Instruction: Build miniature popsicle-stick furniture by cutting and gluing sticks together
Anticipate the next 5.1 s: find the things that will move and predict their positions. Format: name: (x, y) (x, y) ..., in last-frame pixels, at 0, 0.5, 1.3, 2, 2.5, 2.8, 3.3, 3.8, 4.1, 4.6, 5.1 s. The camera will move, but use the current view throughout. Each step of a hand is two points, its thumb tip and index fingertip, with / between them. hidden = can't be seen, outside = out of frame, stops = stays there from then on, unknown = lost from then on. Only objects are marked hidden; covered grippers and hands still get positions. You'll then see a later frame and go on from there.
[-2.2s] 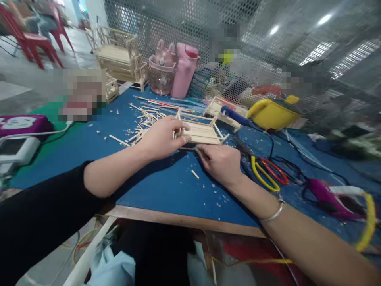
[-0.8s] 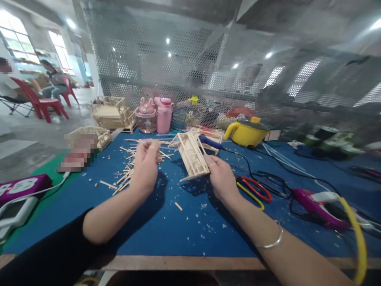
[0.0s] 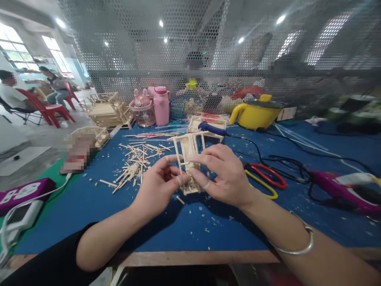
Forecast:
blue-handled cutting pliers: hidden hidden hidden hidden hidden hidden (245, 188) (245, 188) (234, 183) (269, 183) hidden
short wooden stick: (180, 199) (180, 199) (180, 199) (180, 199) (180, 199) (180, 199) (180, 199) (181, 198) (179, 190) (182, 187) (186, 185)
left hand: (192, 175)/(184, 160) (191, 175)/(184, 159) (188, 176)/(185, 158) (187, 172)/(182, 154) (177, 173)/(180, 152) (178, 174)/(181, 152) (157, 177)/(167, 174) (179, 198)/(181, 204) (177, 191)/(184, 186) (180, 190)/(182, 192) (185, 185)/(185, 189)
right hand: (195, 168)/(190, 160) (194, 165)/(189, 163) (190, 164)/(186, 164) (198, 151)/(205, 158) (196, 154)/(198, 158) (196, 162)/(199, 163) (231, 156)/(230, 154) (251, 176)/(257, 179) (237, 186)/(240, 186) (258, 176)/(261, 175) (304, 164)/(296, 179)

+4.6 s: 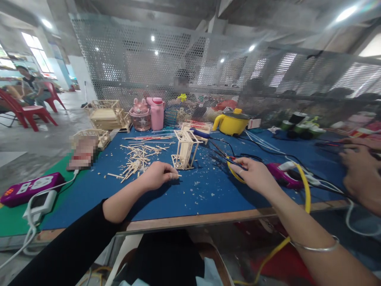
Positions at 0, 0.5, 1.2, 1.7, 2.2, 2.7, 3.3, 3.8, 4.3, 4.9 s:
blue-handled cutting pliers: (229, 160) (240, 146) (236, 170) (217, 182) (212, 183) (215, 188) (216, 189) (212, 183) (212, 188) (209, 189)
short wooden stick: (178, 176) (181, 173) (215, 193) (195, 158) (196, 165) (201, 172) (203, 174) (197, 173) hidden hidden
left hand: (176, 176)/(178, 178) (181, 171)/(181, 176) (225, 187)/(215, 194) (193, 157)/(193, 154) (200, 164)/(199, 160) (202, 172)/(202, 179) (204, 175)/(202, 186) (201, 172)/(199, 185) (205, 174)/(200, 189) (206, 176)/(192, 191)
right hand: (229, 164)/(232, 165) (250, 152)/(248, 162) (219, 180)/(212, 161) (208, 196)/(204, 186) (206, 199)/(200, 174) (215, 207)/(204, 176) (220, 206)/(203, 179) (218, 196)/(199, 178) (223, 198)/(202, 178) (219, 196)/(207, 176)

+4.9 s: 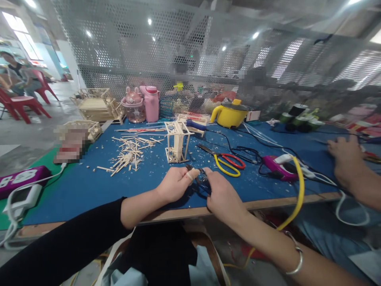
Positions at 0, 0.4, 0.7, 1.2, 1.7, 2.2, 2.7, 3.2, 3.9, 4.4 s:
wooden stick furniture frame: (177, 142) (177, 142) (177, 141) (175, 139) (170, 140) stops
blue-handled cutting pliers: (202, 182) (201, 174) (197, 165) hidden hidden hidden hidden hidden (201, 170) (225, 167)
left hand: (198, 169)/(184, 184) (194, 177)/(187, 173) (173, 160)/(170, 150) (171, 153)/(174, 148) (166, 154)/(170, 147) (167, 154)/(169, 142) (162, 153)/(157, 135) (164, 159)/(159, 138) (175, 176)/(176, 172) (198, 163)/(197, 156)
right hand: (212, 189)/(202, 169) (211, 181)/(204, 166) (192, 173)/(202, 152) (174, 153)/(178, 152) (171, 151)/(172, 153) (170, 151)/(170, 153) (181, 149)/(184, 153) (177, 146)/(174, 149) (206, 182)/(204, 158) (226, 164)/(211, 160)

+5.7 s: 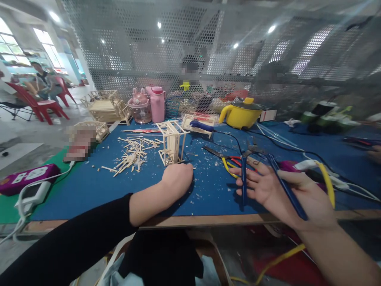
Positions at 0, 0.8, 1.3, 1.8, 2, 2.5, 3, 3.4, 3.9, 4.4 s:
blue-handled cutting pliers: (262, 175) (217, 174) (220, 177) (217, 180) (218, 180) (217, 180) (211, 183) (209, 184) (205, 179) (216, 165)
short wooden stick: hidden (197, 157) (199, 159) (200, 169) (200, 169) (201, 166) hidden hidden hidden hidden
left hand: (183, 171)/(187, 172) (200, 156)/(193, 167) (194, 158)/(199, 162) (202, 167)/(193, 185) (201, 167)/(194, 184) (204, 169)/(198, 182) (202, 166)/(189, 186) (203, 168)/(189, 185) (198, 162)/(188, 185) (199, 160)/(196, 175)
right hand: (272, 166)/(244, 158) (218, 193)/(209, 162) (220, 194)/(208, 166) (223, 203)/(206, 169) (229, 205)/(206, 169) (225, 201)/(204, 167) (218, 196)/(204, 169) (219, 194)/(209, 168) (217, 188)/(209, 163) (211, 175)/(206, 168)

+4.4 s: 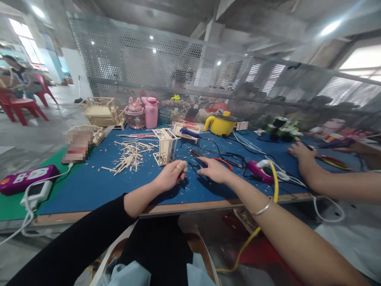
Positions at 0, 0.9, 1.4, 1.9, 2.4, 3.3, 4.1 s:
left hand: (188, 159)/(185, 171) (149, 151)/(144, 143) (165, 162)/(164, 150) (164, 160)/(164, 145) (165, 160)/(164, 145) (166, 156)/(164, 146) (166, 156)/(164, 144)
right hand: (197, 172)/(193, 167) (174, 160)/(172, 160) (168, 157)/(168, 156) (165, 154)/(166, 156) (166, 154)/(166, 155) (167, 154)/(167, 156) (172, 157)/(166, 154)

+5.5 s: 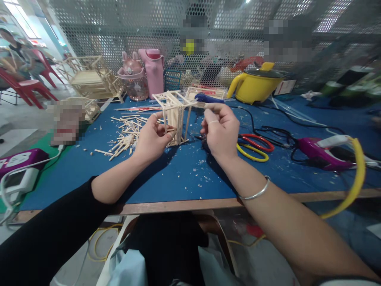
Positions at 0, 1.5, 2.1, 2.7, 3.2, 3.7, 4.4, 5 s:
blue hot glue gun: (208, 98) (205, 98) (241, 81) (213, 128) (212, 126) (210, 127) (209, 128) (232, 114)
left hand: (176, 133)/(169, 116) (175, 136)/(171, 118) (175, 140)/(172, 120) (175, 140)/(171, 133) (170, 134)/(168, 134) (170, 132)/(169, 132) (168, 138)/(168, 131) (168, 137)/(168, 131)
right hand: (208, 110)/(203, 108) (198, 105)/(202, 99) (228, 96)/(223, 110) (209, 139)/(204, 136) (207, 137)/(204, 139) (206, 137)/(201, 139) (206, 139)/(206, 144) (222, 125)/(221, 128)

